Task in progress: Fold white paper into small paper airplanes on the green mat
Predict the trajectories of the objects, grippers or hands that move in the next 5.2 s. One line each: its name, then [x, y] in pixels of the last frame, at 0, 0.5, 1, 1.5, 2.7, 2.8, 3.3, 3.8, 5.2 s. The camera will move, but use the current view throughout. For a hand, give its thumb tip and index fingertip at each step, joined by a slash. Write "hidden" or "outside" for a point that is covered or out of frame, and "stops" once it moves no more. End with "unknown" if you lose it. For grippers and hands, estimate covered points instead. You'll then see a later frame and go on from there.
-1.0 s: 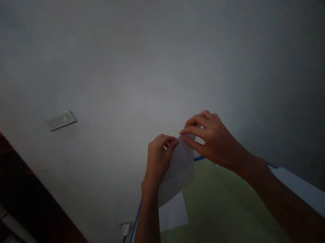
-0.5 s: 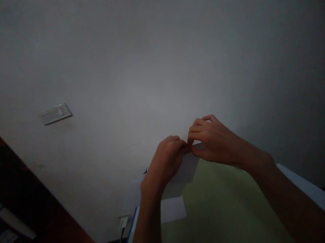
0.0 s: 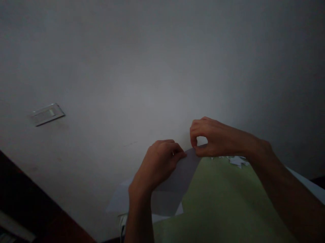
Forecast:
folded white paper sheet: [169, 189] [166, 184] [161, 182] [171, 165] [193, 168] [194, 167] [201, 190] [204, 186] [205, 200]
left hand: [184, 154]/[185, 159] [175, 157]/[175, 161] [165, 150]/[165, 155] [163, 133]/[160, 135] [180, 166]/[171, 167] [179, 166]/[169, 166] [188, 185]/[190, 178] [205, 194]/[201, 183] [189, 173]/[192, 178]
right hand: [198, 150]/[196, 150] [209, 141]/[208, 141] [202, 126]/[200, 126] [185, 147]/[175, 134] [200, 160]/[200, 155] [201, 163]/[200, 154] [207, 177]/[197, 155] [208, 167]/[197, 157] [198, 172]/[195, 170]

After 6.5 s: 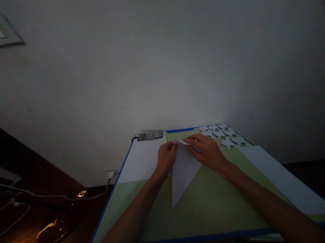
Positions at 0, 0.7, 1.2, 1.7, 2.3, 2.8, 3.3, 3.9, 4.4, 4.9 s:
folded white paper sheet: [183, 167] [181, 165] [182, 155] [198, 153] [202, 176] [209, 181] [203, 164] [182, 88] [171, 103] [176, 92]
left hand: [178, 144]/[179, 147] [177, 137]/[178, 146] [173, 139]/[170, 137] [182, 147]/[182, 143] [190, 140]/[190, 143] [198, 140]/[197, 139] [201, 127]/[193, 126] [200, 92]/[198, 94] [191, 97]/[190, 102] [195, 94]/[193, 103]
right hand: [190, 145]/[182, 141] [185, 147]/[181, 142] [218, 120]/[211, 119] [206, 125]/[206, 131] [193, 137]/[191, 139] [196, 141]/[192, 138] [204, 118]/[192, 124] [199, 79]/[187, 74] [177, 100]/[176, 104] [189, 96]/[188, 109]

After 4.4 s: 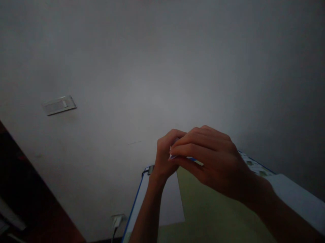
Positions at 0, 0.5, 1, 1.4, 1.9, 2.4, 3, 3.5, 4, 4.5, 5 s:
folded white paper sheet: [173, 153] [174, 147] [171, 153] [169, 152] [166, 154] [169, 153] [176, 147] [178, 146] [179, 147] [194, 149] [199, 154]
right hand: [174, 158]/[174, 159] [179, 157]/[180, 165] [181, 157]/[175, 160] [184, 156]/[175, 161] [183, 159]/[173, 164] [179, 157]/[176, 157] [183, 152]/[181, 159] [186, 152]/[183, 162] [187, 151]/[183, 159] [198, 131]/[197, 132] [202, 129]/[199, 124]

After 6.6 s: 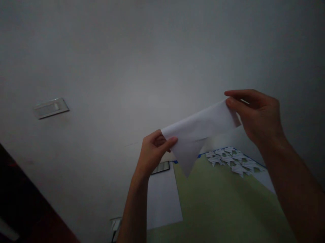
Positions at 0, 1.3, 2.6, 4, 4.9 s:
folded white paper sheet: [196, 132] [198, 144] [202, 151] [202, 137] [200, 146]
left hand: [180, 142]/[176, 142] [184, 136]/[184, 126] [183, 126]/[186, 130] [199, 134]/[196, 125] [197, 133]/[202, 129]
right hand: [227, 100]/[227, 93] [197, 126]/[186, 117] [196, 132]/[180, 122] [196, 128]/[190, 120] [196, 135]/[195, 128]

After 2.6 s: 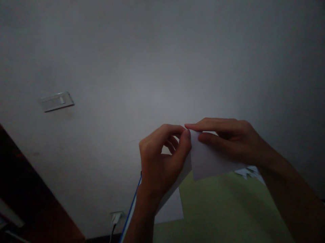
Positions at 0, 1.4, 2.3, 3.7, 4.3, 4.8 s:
folded white paper sheet: [203, 159] [204, 145] [202, 154] [206, 161] [209, 164] [207, 164]
left hand: [187, 133]/[189, 137] [202, 143]/[200, 134] [200, 141]/[205, 139] [197, 140]/[204, 141] [196, 142]/[202, 144] [196, 140]/[200, 140]
right hand: [199, 139]/[184, 129] [199, 137]/[194, 129] [199, 143]/[199, 136] [199, 145]/[198, 137] [199, 147]/[195, 142] [198, 149]/[195, 139]

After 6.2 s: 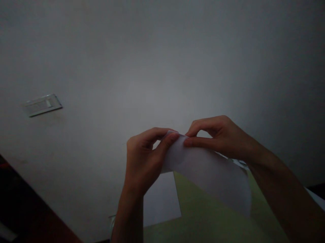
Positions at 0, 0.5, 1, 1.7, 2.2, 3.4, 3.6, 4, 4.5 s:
folded white paper sheet: [206, 169] [200, 163] [205, 171] [164, 142] [184, 156] [188, 160] [188, 162] [188, 167] [190, 163]
left hand: [177, 135]/[177, 136] [171, 133]/[171, 135] [174, 134]/[174, 135] [140, 128]/[138, 129] [173, 137]/[174, 136] [165, 123]/[163, 134] [160, 122]/[159, 142] [160, 123]/[161, 131] [155, 122]/[160, 134]
right hand: [184, 144]/[185, 145] [187, 144]/[185, 144] [184, 147]/[186, 145] [200, 131]/[200, 127] [194, 125]/[194, 121] [181, 141]/[178, 132] [180, 143]/[177, 135] [178, 137]/[177, 137] [177, 133]/[175, 135]

